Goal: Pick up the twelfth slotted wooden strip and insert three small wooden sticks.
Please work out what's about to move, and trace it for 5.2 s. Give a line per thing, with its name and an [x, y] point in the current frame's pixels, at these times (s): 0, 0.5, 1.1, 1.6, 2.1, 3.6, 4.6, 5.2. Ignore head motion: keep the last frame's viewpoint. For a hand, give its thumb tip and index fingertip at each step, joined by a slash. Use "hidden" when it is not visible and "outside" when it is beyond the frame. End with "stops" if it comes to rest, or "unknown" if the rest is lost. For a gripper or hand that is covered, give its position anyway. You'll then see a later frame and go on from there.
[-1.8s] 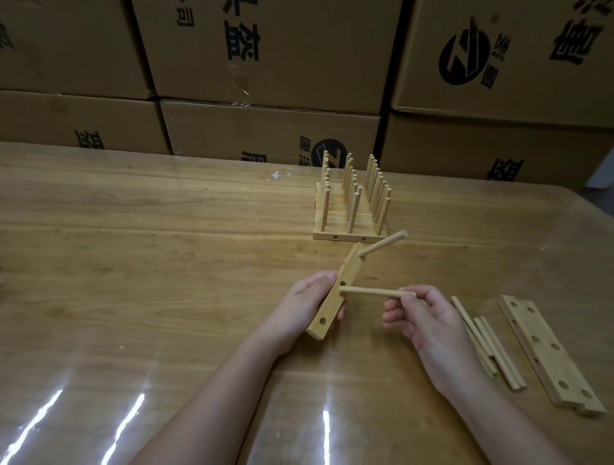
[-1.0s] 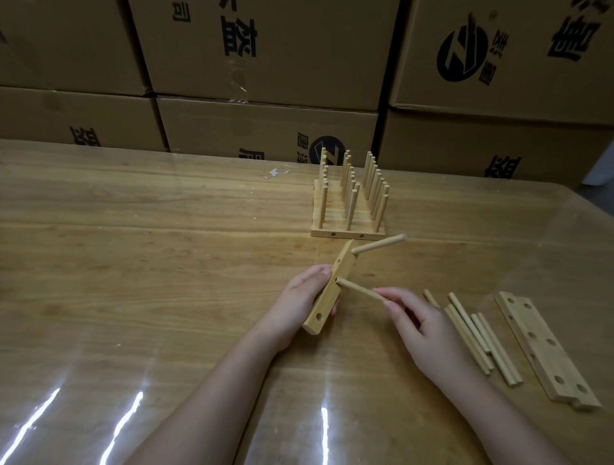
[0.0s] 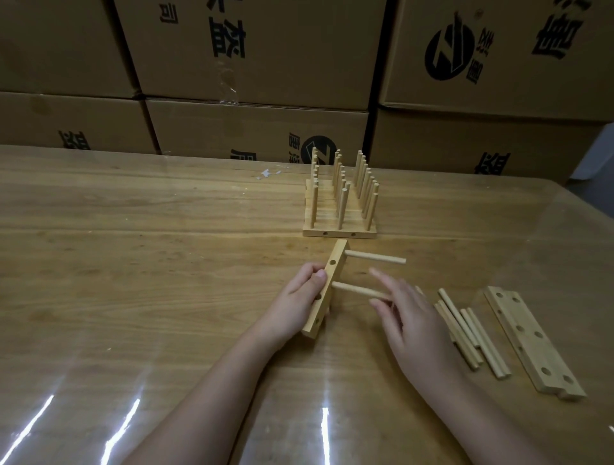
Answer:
wooden strip with holes and peg: [325, 288] [305, 278] [296, 272] [289, 267] [295, 271] [308, 275] [324, 274] [346, 296]
small wooden stick: [363, 290] [319, 244] [297, 235] [285, 233] [307, 240] [344, 272] [342, 241] [349, 270]
small wooden stick: [430, 307] hidden hidden [426, 297] [353, 290] [343, 315] [380, 260] [390, 274]
left hand: [323, 270]/[339, 273] [301, 260]/[320, 263] [296, 248]/[319, 257] [282, 247]/[312, 253] [283, 249]/[305, 260] [303, 256]/[310, 274] [326, 270]/[331, 268] [314, 294]/[308, 274]
right hand: [371, 298]/[366, 266] [401, 304]/[402, 280] [415, 303]/[405, 276] [392, 300]/[391, 297] [374, 298]/[369, 287] [373, 331]/[347, 312] [365, 300]/[365, 286] [388, 299]/[390, 274]

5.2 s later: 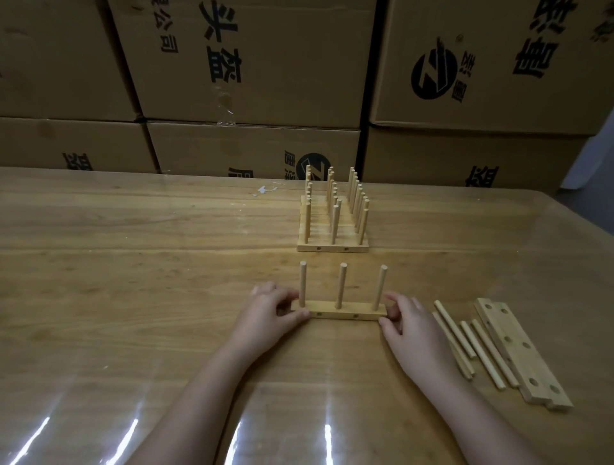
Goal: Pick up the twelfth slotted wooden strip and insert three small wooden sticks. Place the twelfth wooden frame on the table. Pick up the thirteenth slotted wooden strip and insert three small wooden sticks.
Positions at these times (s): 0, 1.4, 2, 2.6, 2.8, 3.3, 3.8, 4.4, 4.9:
wooden strip with holes and peg: [339, 311] [339, 312] [342, 302] [333, 254] stops
small wooden stick: [341, 285] [341, 288] [343, 278] [335, 231] stops
small wooden stick: [380, 288] [380, 289] [379, 278] [363, 232] stops
left hand: [308, 309]/[302, 289] [351, 257]/[344, 238] [308, 302]/[302, 292] [312, 253]/[297, 246] [318, 251]/[302, 243] [312, 280]/[306, 271] [299, 306]/[300, 300] [294, 299]/[298, 296] [295, 300]/[300, 296]
right hand: [380, 313]/[382, 287] [375, 313]/[379, 288] [390, 309]/[390, 282] [393, 305]/[387, 288] [393, 305]/[387, 287] [412, 309]/[413, 281] [511, 328]/[509, 318] [505, 346]/[522, 362] [514, 364]/[532, 382]

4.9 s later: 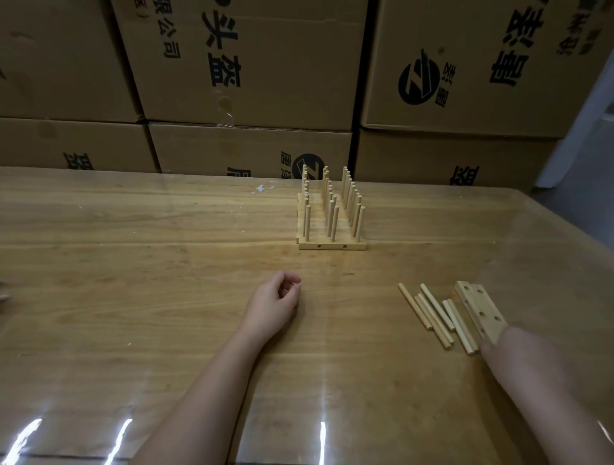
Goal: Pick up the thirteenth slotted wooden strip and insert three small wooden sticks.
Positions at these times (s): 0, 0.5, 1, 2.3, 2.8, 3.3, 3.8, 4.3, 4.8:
wooden strip with holes: [483, 319] [478, 323] [478, 319] [312, 277] [309, 282] [313, 287] [315, 290] [324, 296] [335, 300]
small wooden stick: [414, 306] [414, 306] [414, 306] [412, 301] [414, 269] [380, 280] [367, 286] [369, 287] [370, 293]
left hand: [298, 284]/[301, 282] [297, 285]/[300, 281] [297, 285]/[302, 283] [301, 274]/[318, 274] [304, 274]/[320, 269] [315, 279]/[329, 264] [315, 280]/[331, 268] [322, 287]/[337, 271] [331, 291]/[343, 271]
right hand: [487, 334]/[502, 349] [506, 361]/[492, 344] [475, 344]/[488, 340] [408, 297]/[421, 289] [410, 273]/[412, 269] [379, 284]/[377, 275] [367, 288]/[362, 278] [372, 292]/[368, 278] [370, 296]/[367, 284]

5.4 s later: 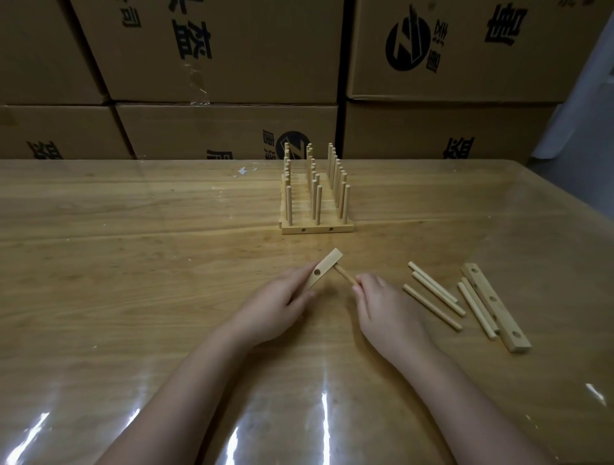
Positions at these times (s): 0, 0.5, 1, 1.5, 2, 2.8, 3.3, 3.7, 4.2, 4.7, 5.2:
wooden strip with holes: [307, 286] [314, 289] [315, 282] [280, 274] [275, 272] [284, 277] [282, 281] [285, 285] [289, 290] [302, 293] [306, 298]
small wooden stick: [354, 282] [356, 284] [357, 280] [316, 227] [303, 216] [321, 227] [331, 243] [335, 252] [340, 262] [351, 266] [359, 275]
small wooden stick: [433, 307] [433, 307] [433, 307] [381, 289] [338, 274] [321, 281] [318, 286] [322, 290] [328, 297] [328, 299] [325, 304]
left hand: [314, 292]/[323, 256] [325, 290]/[330, 258] [325, 286]/[331, 252] [279, 252]/[298, 260] [274, 248]/[297, 263] [286, 250]/[304, 267] [292, 256]/[298, 271] [297, 261]/[298, 275] [303, 268]/[298, 285] [310, 268]/[307, 292] [315, 272]/[316, 295]
right hand: [352, 282]/[349, 275] [355, 279]/[348, 297] [354, 273]/[343, 290] [402, 284]/[411, 276] [360, 273]/[361, 266] [334, 292]/[321, 286] [332, 295]/[319, 281] [337, 299]/[325, 289] [338, 297]/[325, 290] [324, 299]/[323, 297] [322, 297]/[323, 303]

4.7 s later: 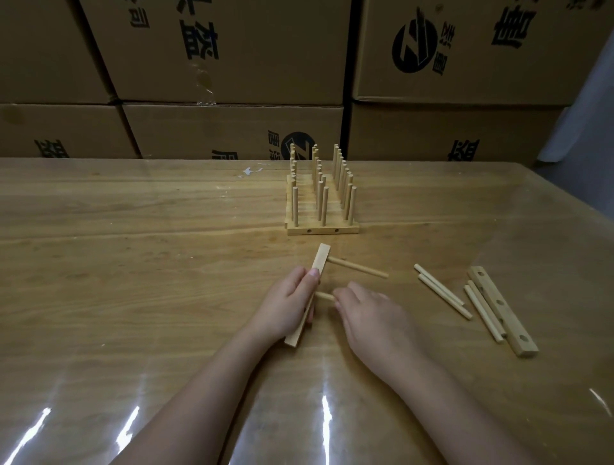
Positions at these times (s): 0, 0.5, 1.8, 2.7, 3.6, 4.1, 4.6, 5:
wooden strip with holes: [309, 294] [313, 299] [314, 312] [278, 271] [281, 268] [284, 271] [290, 274] [291, 273]
small wooden stick: [358, 268] [366, 276] [363, 299] [298, 216] [298, 213] [320, 226] [329, 234] [331, 236]
small wooden stick: [336, 300] [332, 305] [350, 341] [296, 245] [302, 243] [318, 262] [326, 272] [327, 275]
small wooden stick: [445, 296] [445, 296] [445, 296] hidden [320, 295] [308, 310] [313, 312] [312, 315]
left hand: [317, 269]/[313, 293] [322, 273]/[323, 297] [335, 289]/[356, 278] [275, 246]/[297, 260] [271, 242]/[299, 263] [278, 243]/[301, 260] [286, 248]/[302, 267] [285, 249]/[302, 268]
right hand: [331, 300]/[330, 298] [329, 298]/[330, 304] [356, 285]/[355, 302] [409, 283]/[424, 269] [337, 301]/[319, 297] [321, 312]/[308, 305] [325, 318]/[318, 315] [321, 317]/[314, 317]

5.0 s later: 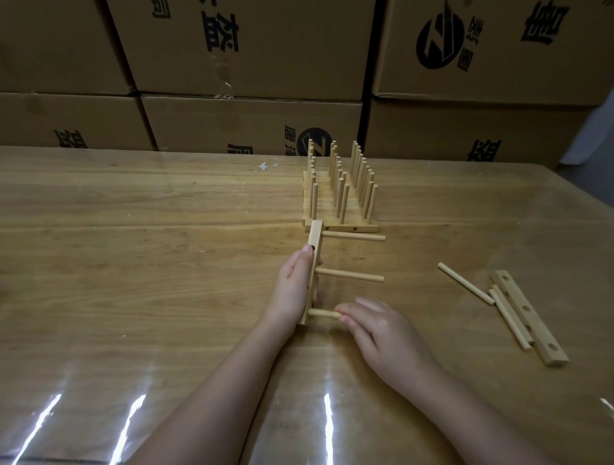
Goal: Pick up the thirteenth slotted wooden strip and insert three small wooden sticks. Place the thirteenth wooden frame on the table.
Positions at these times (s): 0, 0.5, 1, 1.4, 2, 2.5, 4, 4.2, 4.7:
wooden strip with holes: [311, 271] [313, 273] [314, 255] [345, 271] [351, 291] [352, 291] [347, 234] stops
wooden strip with holes: [530, 316] [530, 316] [530, 316] [530, 316] [530, 316] [530, 316] [530, 316] [518, 296] [457, 274]
small wooden stick: [353, 235] [356, 240] [303, 202] [318, 223] [315, 263] [314, 263] [318, 209] stops
small wooden stick: [350, 274] [351, 279] [335, 222] [354, 233] [355, 263] [354, 263] [349, 208] stops
small wooden stick: [337, 314] [337, 319] [366, 245] [392, 247] [395, 268] [394, 267] [380, 210] stops
small wooden stick: [466, 283] [466, 283] [466, 283] [466, 283] [466, 283] [466, 283] [466, 283] [466, 283] [424, 271]
pair of small wooden sticks: [510, 317] [510, 317] [510, 317] [510, 317] [510, 317] [510, 317] [510, 317] [510, 317] [447, 279]
left hand: [305, 247]/[323, 266] [307, 248]/[324, 267] [313, 244]/[315, 250] [319, 261]/[310, 253] [316, 274]/[321, 266] [318, 285]/[321, 273] [312, 261]/[310, 246] [315, 280]/[312, 266] [322, 283]/[316, 270]
right hand: [344, 317]/[335, 316] [340, 318]/[330, 318] [354, 291]/[364, 263] [378, 282]/[382, 270] [388, 273]/[384, 263] [390, 273]/[385, 267] [466, 286]/[471, 269] [507, 312]/[517, 295] [435, 283]/[453, 266]

